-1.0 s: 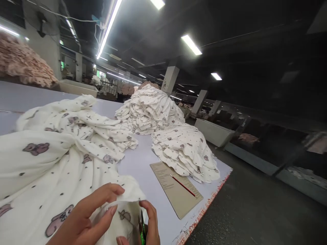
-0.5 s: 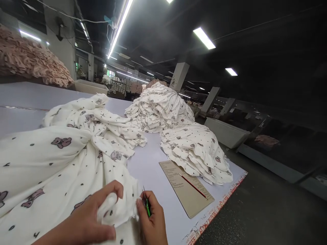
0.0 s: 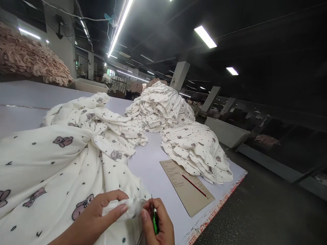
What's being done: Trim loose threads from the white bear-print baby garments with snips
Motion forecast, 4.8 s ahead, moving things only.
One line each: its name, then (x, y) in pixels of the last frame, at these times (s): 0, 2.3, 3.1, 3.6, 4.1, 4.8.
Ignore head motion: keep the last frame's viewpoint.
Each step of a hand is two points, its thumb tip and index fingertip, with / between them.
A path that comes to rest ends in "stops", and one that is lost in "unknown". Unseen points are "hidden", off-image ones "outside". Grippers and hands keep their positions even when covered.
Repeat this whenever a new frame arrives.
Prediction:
green-handled thread snips: (154, 217) hidden hidden (170, 218) (174, 222) (157, 203)
white bear-print baby garment: (95, 187) (95, 190) (96, 189) (108, 209) (99, 188) (97, 185)
left hand: (124, 203)/(124, 200) (131, 220)/(131, 228) (118, 235)/(133, 228) (128, 175)/(129, 184) (145, 206)/(146, 212) (135, 212)/(134, 206)

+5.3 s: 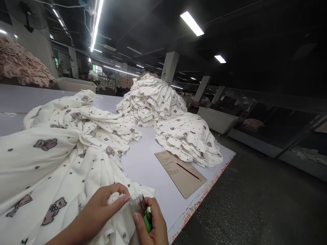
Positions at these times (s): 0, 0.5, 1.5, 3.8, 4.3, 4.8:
green-handled thread snips: (146, 215) (152, 205) (140, 212) hidden hidden (147, 208)
white bear-print baby garment: (84, 182) (85, 181) (86, 183) (20, 174) stops
white bear-print baby garment: hidden hidden hidden (82, 202) (82, 202) (96, 186)
left hand: (131, 193)/(127, 203) (132, 199)/(132, 205) (122, 211)/(132, 209) (112, 221)/(120, 208) unknown
right hand: (136, 211)/(138, 207) (143, 200)/(143, 206) (140, 214)/(138, 235) unknown

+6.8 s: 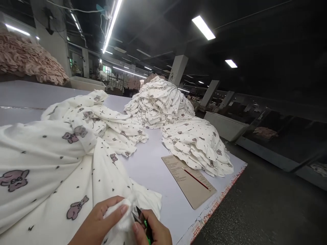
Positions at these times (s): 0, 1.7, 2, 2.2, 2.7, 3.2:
green-handled thread snips: hidden hidden hidden hidden (173, 212) (178, 231)
white bear-print baby garment: (97, 189) (97, 193) (95, 194) (95, 195) (106, 183) (105, 195)
left hand: (124, 199)/(122, 197) (123, 226)/(129, 228) (123, 229)/(129, 231) (119, 225)/(122, 232) (149, 211)/(144, 198) (146, 197)/(144, 208)

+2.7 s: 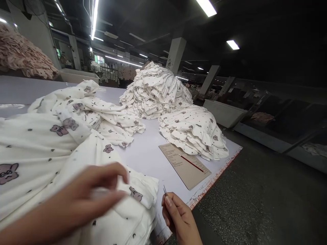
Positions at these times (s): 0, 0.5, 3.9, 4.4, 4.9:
green-handled thread snips: (166, 193) (171, 208) hidden hidden (163, 206)
white bear-print baby garment: (97, 170) (98, 182) hidden (23, 173) (23, 173)
white bear-print baby garment: hidden hidden (118, 189) (118, 189) (91, 196)
left hand: (141, 192)/(137, 182) (139, 181)/(137, 190) unknown
right hand: (166, 195)/(164, 210) (157, 203)/(163, 191) unknown

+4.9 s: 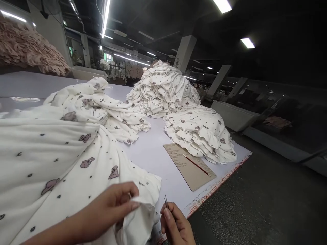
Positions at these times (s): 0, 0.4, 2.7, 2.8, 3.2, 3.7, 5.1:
green-handled thread snips: (167, 204) (156, 208) hidden hidden hidden (173, 205) (162, 222)
white bear-print baby garment: (97, 187) (96, 186) (97, 184) (97, 185) (97, 183) hidden (98, 177)
left hand: (136, 202)/(133, 205) (141, 184)/(140, 191) (135, 200)/(130, 208) (136, 203)/(130, 210) (127, 196)/(123, 202) unknown
right hand: (166, 205)/(161, 216) (147, 202)/(147, 198) unknown

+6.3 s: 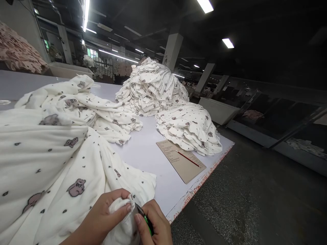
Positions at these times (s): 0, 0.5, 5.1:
green-handled thread snips: (145, 218) (142, 216) (160, 195)
white bear-print baby garment: (89, 184) (90, 183) (13, 158)
left hand: (130, 201)/(129, 198) (127, 196)/(125, 192) (133, 197)/(137, 198)
right hand: (138, 212)/(138, 226) (135, 212)/(137, 224) (155, 190)/(152, 193)

